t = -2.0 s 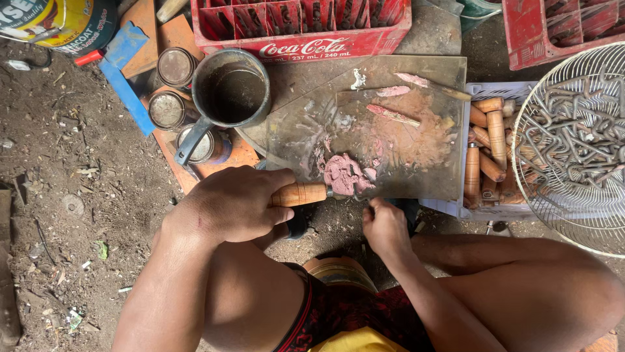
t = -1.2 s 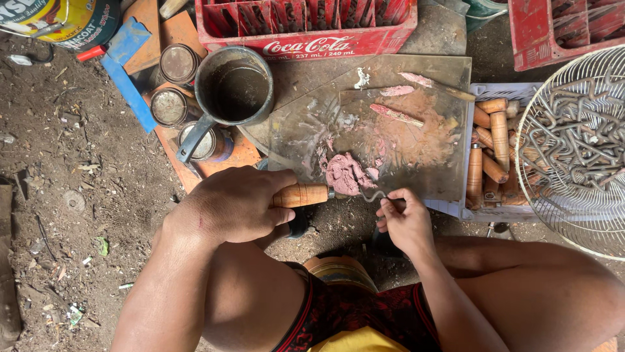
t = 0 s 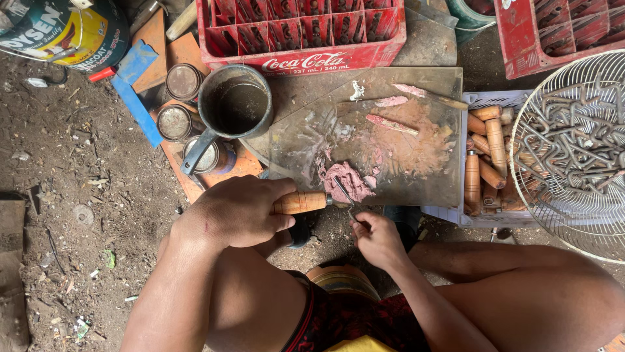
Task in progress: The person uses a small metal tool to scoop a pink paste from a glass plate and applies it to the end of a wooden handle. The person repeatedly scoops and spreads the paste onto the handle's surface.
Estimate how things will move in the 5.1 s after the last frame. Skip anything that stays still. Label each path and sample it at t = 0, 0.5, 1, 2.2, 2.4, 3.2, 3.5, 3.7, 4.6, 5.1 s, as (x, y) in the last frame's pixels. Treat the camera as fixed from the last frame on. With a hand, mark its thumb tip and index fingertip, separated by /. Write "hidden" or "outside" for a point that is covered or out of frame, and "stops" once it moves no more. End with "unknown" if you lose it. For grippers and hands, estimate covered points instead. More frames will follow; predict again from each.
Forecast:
bent metal hook rod: (349, 199) (354, 197) (363, 190) (370, 192) (374, 198) (383, 194) (373, 189) (369, 191) (365, 196) (365, 204)
left hand: (291, 225)/(292, 201) (288, 223)/(290, 198) (288, 225)/(292, 195) (290, 224)/(296, 192) (294, 226)/(294, 198) (292, 228)/(289, 203) (289, 227)/(288, 205) (292, 226)/(300, 190) (290, 226)/(291, 201) (288, 226)/(292, 197)
right hand: (355, 229)/(350, 225) (359, 209)/(368, 206) (372, 208)/(374, 203) (377, 200)/(376, 217) (391, 192)/(386, 209) (403, 196)/(401, 200) (386, 208)/(380, 196) (376, 203)/(373, 202) (386, 203)/(382, 189) (379, 205)/(382, 207)

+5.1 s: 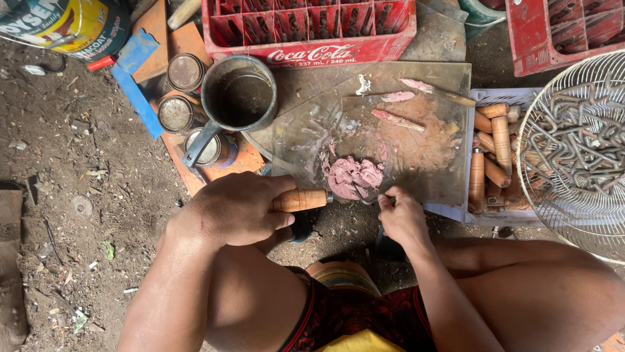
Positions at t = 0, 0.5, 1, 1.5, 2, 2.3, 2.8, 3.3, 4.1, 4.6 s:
bent metal hook rod: (367, 200) (358, 195) (363, 198) (349, 205) (373, 201) (395, 190) (372, 185) (394, 190) (363, 194) (349, 194)
right hand: (382, 202)/(384, 204) (364, 208)/(359, 217) (380, 206)/(380, 207) (348, 217)/(340, 218) (388, 200)/(385, 192) (410, 186)/(409, 184) (385, 200)/(383, 188) (410, 192)/(408, 195) (375, 208)/(371, 189) (363, 217)/(362, 204)

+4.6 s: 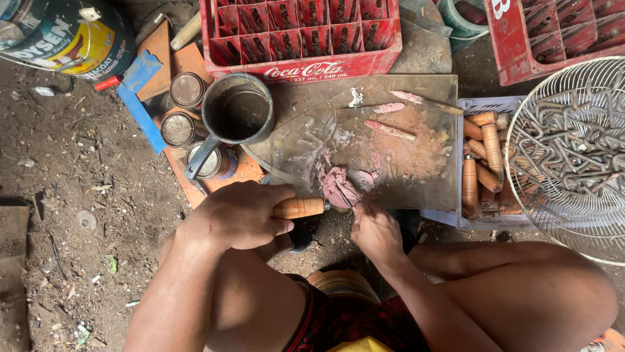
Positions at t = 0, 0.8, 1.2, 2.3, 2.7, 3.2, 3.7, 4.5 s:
bent metal hook rod: (348, 200) (344, 199) (374, 190) (344, 207) (372, 198) (369, 206) (366, 205) (374, 207)
right hand: (362, 222)/(360, 210) (353, 218)/(354, 216) (382, 202)/(386, 203) (356, 225)/(355, 215) (384, 210)/(385, 199) (364, 222)/(364, 219) (376, 210)/(376, 213) (388, 210)/(386, 208)

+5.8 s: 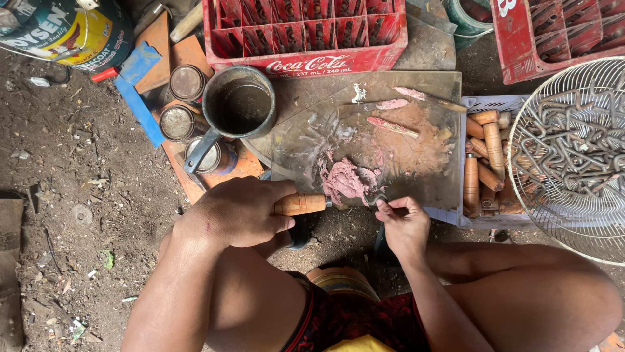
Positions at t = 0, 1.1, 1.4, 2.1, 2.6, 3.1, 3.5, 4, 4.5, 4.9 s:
bent metal hook rod: (372, 201) (378, 191) (368, 198) (375, 195) (376, 185) (382, 189) (375, 188) (385, 197) (385, 188) (383, 189)
left hand: (290, 226)/(294, 195) (289, 228)/(291, 200) (290, 229)/(290, 205) (290, 228)/(290, 204) (287, 228)/(284, 205) (286, 226)/(288, 199) (286, 226)/(290, 198) (286, 227)/(289, 198) (287, 229)/(286, 206) (287, 230)/(286, 204)
right hand: (381, 203)/(388, 208) (384, 193)/(384, 187) (371, 203)/(371, 201) (382, 202)/(383, 196) (387, 202)/(387, 197) (380, 194)/(381, 198) (379, 204)/(382, 205) (389, 201)/(399, 196) (386, 213)/(386, 212) (393, 202)/(395, 204)

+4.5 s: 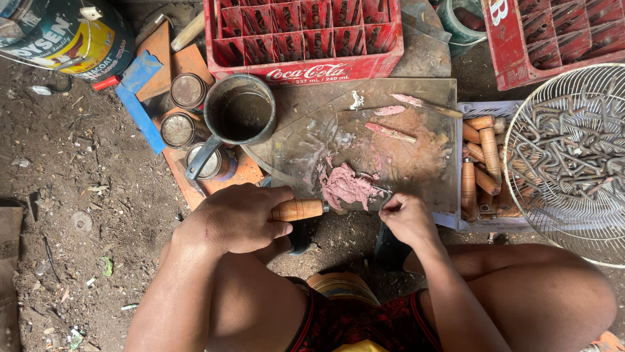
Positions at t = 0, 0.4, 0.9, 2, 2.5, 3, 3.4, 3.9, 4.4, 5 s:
wooden handle with metal ferrule: (296, 210) (297, 211) (296, 209) (352, 146) (364, 151) (366, 159) (346, 158) (334, 164) (333, 172) (334, 175)
bent metal hook rod: (385, 193) (382, 193) (384, 192) (433, 133) (422, 146) (418, 146) (451, 135) (384, 176) (396, 164) (389, 173)
left hand: (288, 233)/(287, 210) (289, 233)/(288, 208) (288, 230)/(290, 204) (326, 165)/(343, 136) (355, 167)/(352, 142) (357, 176)/(349, 158) (338, 174)/(331, 154) (323, 178)/(321, 154) (325, 186)/(319, 165) (325, 192)/(317, 173)
right hand: (386, 217)/(386, 216) (393, 206)/(395, 208) (398, 207)/(395, 204) (449, 154)/(448, 162) (432, 165)/(435, 172) (428, 164)/(436, 171) (472, 157)/(469, 164) (394, 185)/(395, 199) (417, 184)/(415, 183) (402, 186)/(404, 194)

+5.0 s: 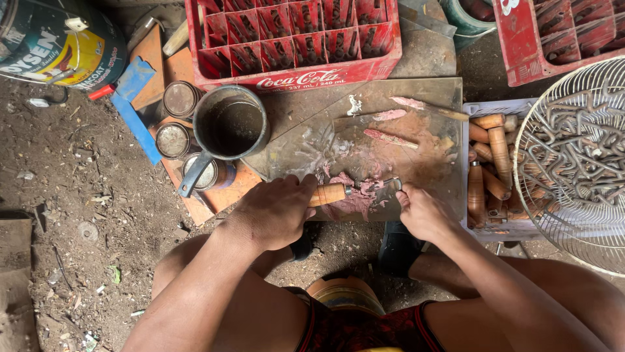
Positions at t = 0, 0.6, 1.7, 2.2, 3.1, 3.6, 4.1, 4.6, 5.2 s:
wooden handle with metal ferrule: (323, 195) (321, 196) (315, 192) (337, 182) (361, 191) (365, 195) (348, 182) (364, 181) (353, 182)
bent metal hook rod: (387, 182) (385, 187) (384, 165) (418, 154) (411, 183) (417, 185) (438, 152) (397, 164) (469, 139)
left hand: (313, 214)/(305, 192) (312, 214)/(304, 193) (306, 209)/(299, 189) (316, 200)/(323, 178) (356, 211)/(348, 186) (381, 216)/(358, 199) (360, 201)/(334, 176) (376, 200)/(357, 181) (364, 203)/(351, 175)
right hand: (400, 196)/(403, 204) (396, 195)/(395, 199) (404, 180)/(404, 190) (437, 179)/(447, 188) (418, 207)/(431, 206) (418, 208)/(429, 205) (464, 182)/(470, 200) (416, 189)/(438, 207) (487, 177)/(465, 187)

